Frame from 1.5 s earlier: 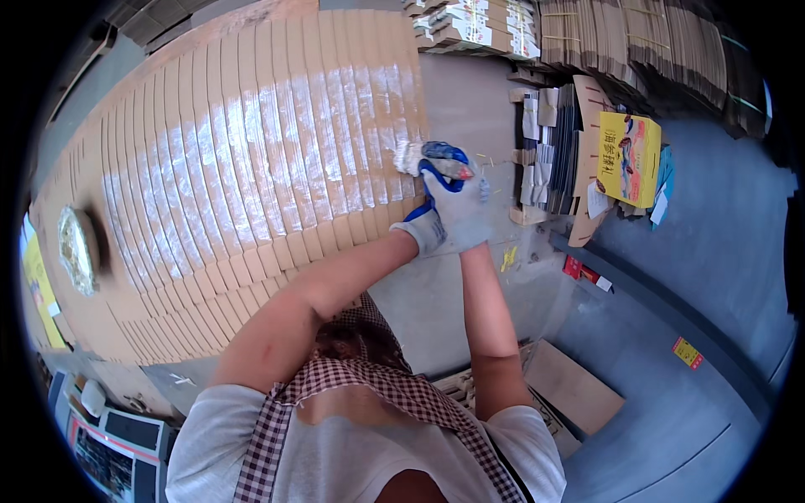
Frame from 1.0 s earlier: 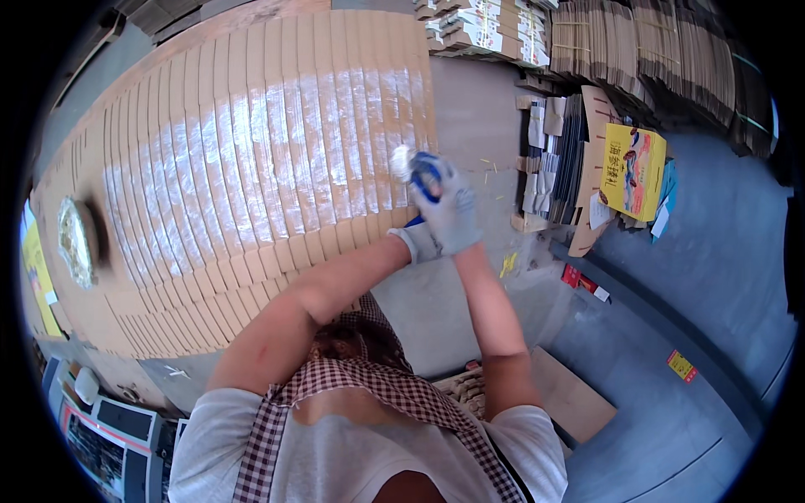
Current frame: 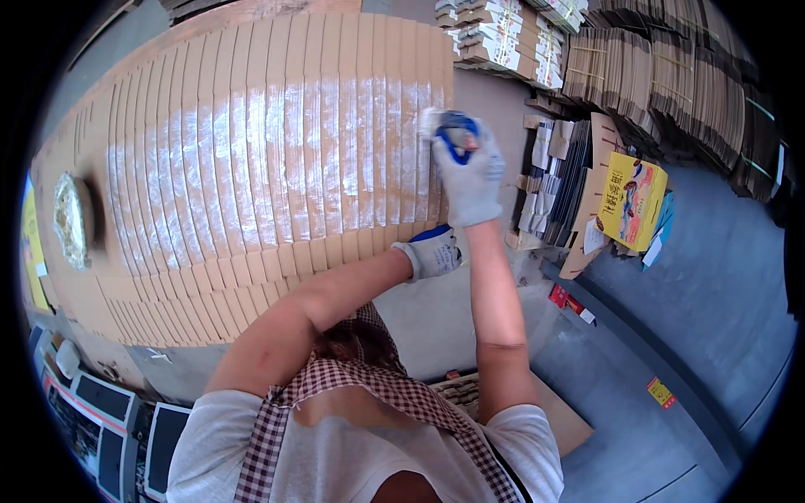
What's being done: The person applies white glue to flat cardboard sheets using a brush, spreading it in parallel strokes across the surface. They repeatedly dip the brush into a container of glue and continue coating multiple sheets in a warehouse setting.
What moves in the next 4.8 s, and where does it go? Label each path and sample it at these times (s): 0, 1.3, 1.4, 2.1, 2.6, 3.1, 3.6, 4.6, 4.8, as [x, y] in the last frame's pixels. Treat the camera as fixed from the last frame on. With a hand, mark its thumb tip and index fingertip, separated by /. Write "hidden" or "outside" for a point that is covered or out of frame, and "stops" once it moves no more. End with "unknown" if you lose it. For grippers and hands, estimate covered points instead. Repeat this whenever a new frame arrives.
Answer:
glue brush with red-tipped handle: [450, 130] [476, 93] [470, 84] [469, 125] [459, 208] [492, 209] [363, 198] [306, 227] [338, 158]
left hand: [454, 255]/[454, 251] [446, 264]/[444, 261] [447, 262]/[451, 255] [446, 263]/[443, 258] [460, 252]/[464, 247] [448, 261]/[444, 258] [355, 299]/[357, 282] [352, 299]/[357, 291] [354, 292]/[357, 283]
right hand: [440, 138]/[456, 120] [466, 89]/[494, 86] [456, 82]/[487, 78] [462, 121]/[490, 114] [453, 212]/[471, 199] [486, 215]/[505, 202] [363, 212]/[365, 189] [327, 266]/[303, 245] [336, 207]/[325, 172]

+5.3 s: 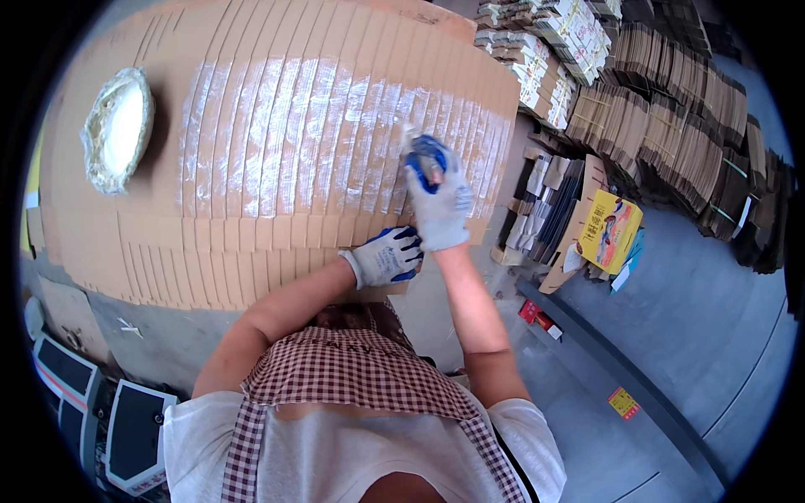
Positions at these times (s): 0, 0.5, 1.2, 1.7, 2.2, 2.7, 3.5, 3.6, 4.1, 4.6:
glue brush with red-tipped handle: [421, 151] [427, 120] [451, 100] [438, 83] [392, 65] [365, 87] [335, 115] [340, 114] [279, 129] [385, 116]
left hand: [414, 272]/[416, 263] [416, 271]/[416, 263] [416, 271]/[417, 263] [416, 272]/[416, 264] [413, 275]/[413, 268] [416, 276]/[416, 267] [174, 194]/[170, 164] [174, 190]/[172, 162] [177, 182]/[172, 154] [180, 184]/[177, 153]
right hand: [410, 170]/[425, 146] [417, 135]/[434, 111] [439, 99]/[463, 91] [431, 75]/[461, 76] [380, 59]/[410, 58] [354, 89]/[380, 76] [318, 156]/[321, 122] [325, 152]/[327, 119] [280, 156]/[276, 128] [366, 138]/[378, 122]

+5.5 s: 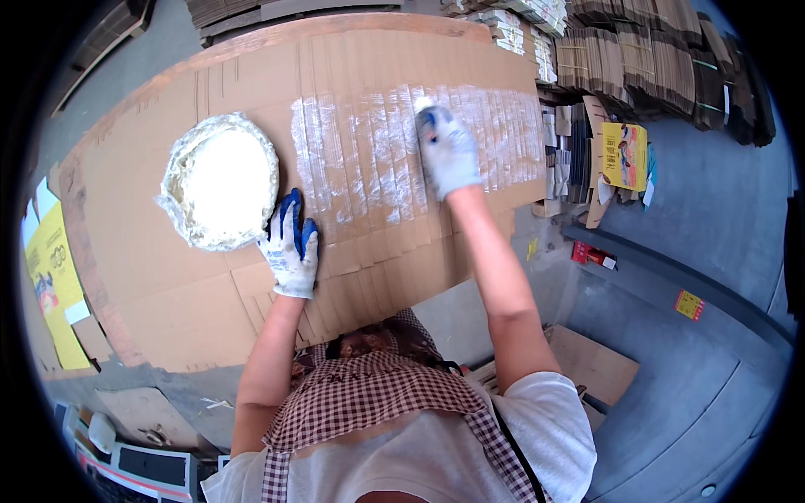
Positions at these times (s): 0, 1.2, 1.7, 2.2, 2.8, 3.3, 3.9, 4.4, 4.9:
glue brush with red-tipped handle: [428, 118] [501, 178] [521, 175] [395, 227] [400, 182] [372, 160] [340, 114] [303, 79] [206, 294]
plastic-lined glue bowl: [220, 181] [220, 181] [220, 181] [220, 181] [220, 181] [220, 181] [220, 181] [255, 137] [224, 368]
left hand: [306, 224]/[295, 195] [305, 219]/[294, 193] [304, 221]/[292, 194] [306, 219]/[294, 195] [311, 220]/[296, 195] [316, 220]/[300, 194] [337, 236]/[328, 214] [188, 174]/[203, 160] [218, 422]/[205, 384]
right hand: [435, 128]/[429, 115] [502, 191]/[506, 177] [516, 181]/[519, 171] [416, 252]/[403, 236] [406, 216]/[399, 196] [389, 190]/[376, 171] [368, 111]/[361, 96] [306, 67]/[297, 55] [207, 286]/[189, 278]

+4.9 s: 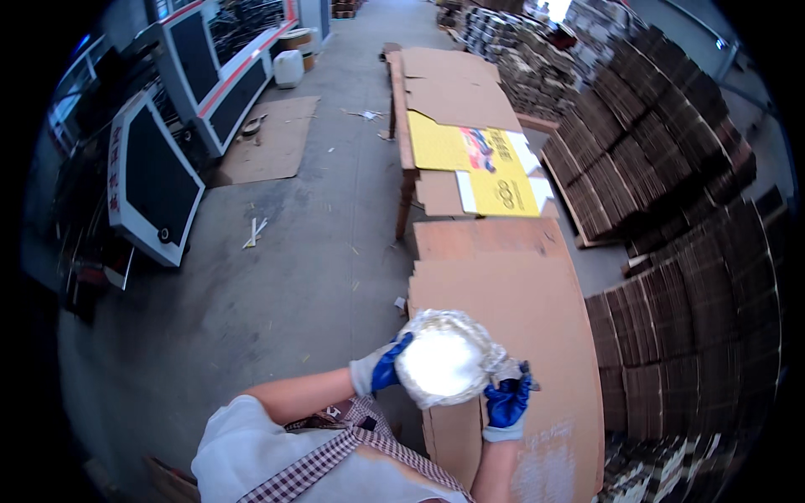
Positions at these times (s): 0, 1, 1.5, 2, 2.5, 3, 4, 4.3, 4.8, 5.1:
glue brush with red-tipped handle: [513, 372] [349, 110] [357, 58] [384, 39] [411, 27] [435, 29] [484, 41] [491, 49] [478, 55] [475, 53]
plastic-lined glue bowl: [444, 358] [262, 135] [298, 72] [347, 39] [383, 27] [431, 31] [487, 44] [499, 48] [495, 52] [486, 61]
left hand: [414, 335]/[434, 333] [236, 134]/[250, 133] [280, 68]/[291, 70] [332, 33]/[342, 37] [375, 20]/[382, 25] [430, 25]/[434, 30] [495, 42]/[497, 48] [506, 46]/[508, 52] [504, 48]/[502, 53] [500, 58]/[492, 62]
right hand: [528, 380]/[524, 362] [360, 107]/[354, 106] [364, 56]/[361, 56] [389, 40]/[389, 40] [413, 27]/[416, 28] [434, 28]/[439, 30] [483, 39]/[485, 43] [491, 47]/[489, 51] [472, 50]/[473, 53] [471, 49]/[474, 52]

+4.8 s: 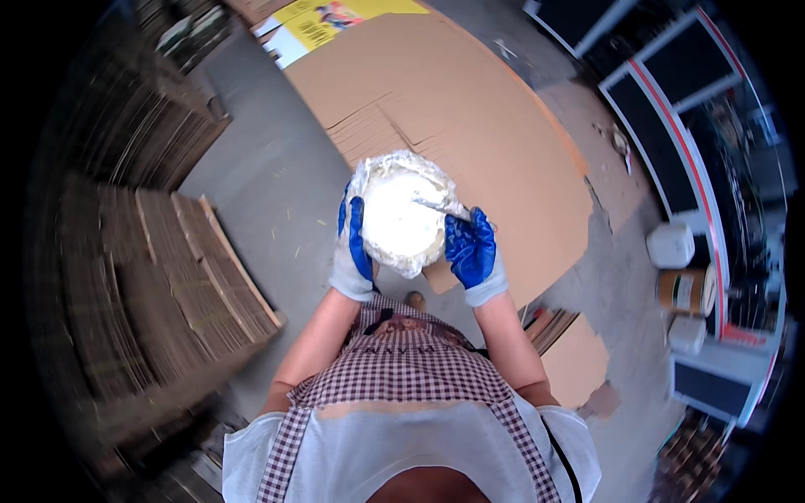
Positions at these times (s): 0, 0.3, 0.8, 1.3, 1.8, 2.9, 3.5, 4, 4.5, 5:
glue brush with red-tipped handle: [450, 210] [458, 197] [497, 183] [497, 207] [496, 203] [485, 151] stops
plastic-lined glue bowl: [401, 211] [410, 175] [416, 93] [425, 88] [422, 86] [425, 73] stops
left hand: [374, 212]/[370, 183] [366, 151]/[384, 142] [379, 60]/[400, 59] [399, 61]/[403, 65] [392, 56]/[395, 59] [421, 165]/[445, 157] [422, 161]/[441, 157] [421, 158]/[440, 157] [418, 158]/[437, 158] [423, 138]/[443, 125]
right hand: [478, 216]/[466, 211] [478, 203]/[463, 200] [508, 199]/[490, 189] [505, 224]/[491, 212] [504, 220]/[494, 209] [489, 170]/[493, 163] [486, 167]/[489, 161] [488, 169]/[490, 164] stops

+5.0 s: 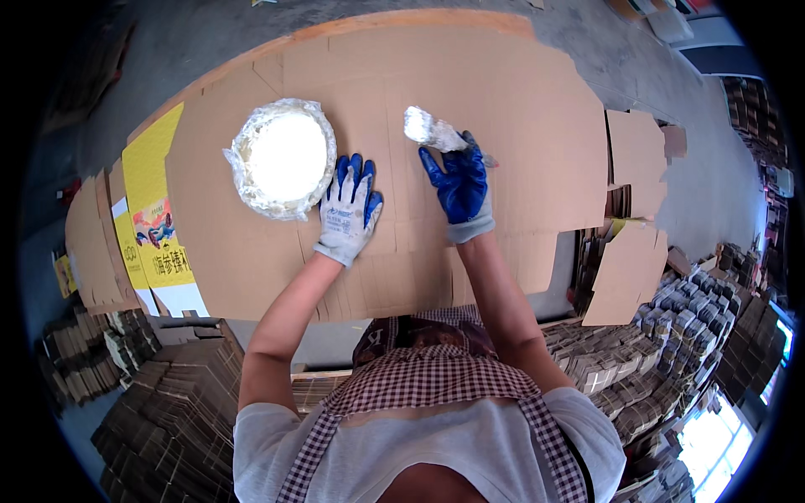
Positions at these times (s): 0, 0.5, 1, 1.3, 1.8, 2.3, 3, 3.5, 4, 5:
glue brush with red-tipped handle: [444, 137] [487, 130] [481, 132] [483, 132] [468, 111] [541, 110] [621, 166] [626, 191] [569, 178] [601, 134]
left hand: [376, 197]/[371, 163] [376, 197]/[372, 165] [377, 200]/[374, 170] [377, 198]/[373, 170] [377, 187]/[371, 161] [366, 188]/[361, 162] [362, 186]/[358, 160] [360, 191]/[354, 167] [365, 188]/[360, 162] [366, 189]/[361, 162]
right hand: [477, 147]/[463, 131] [517, 136]/[509, 122] [511, 136]/[502, 122] [510, 137]/[503, 121] [477, 115]/[486, 104] [536, 117]/[547, 103] [619, 169]/[631, 163] [622, 191]/[630, 190] [570, 173]/[574, 177] [592, 137]/[597, 125]

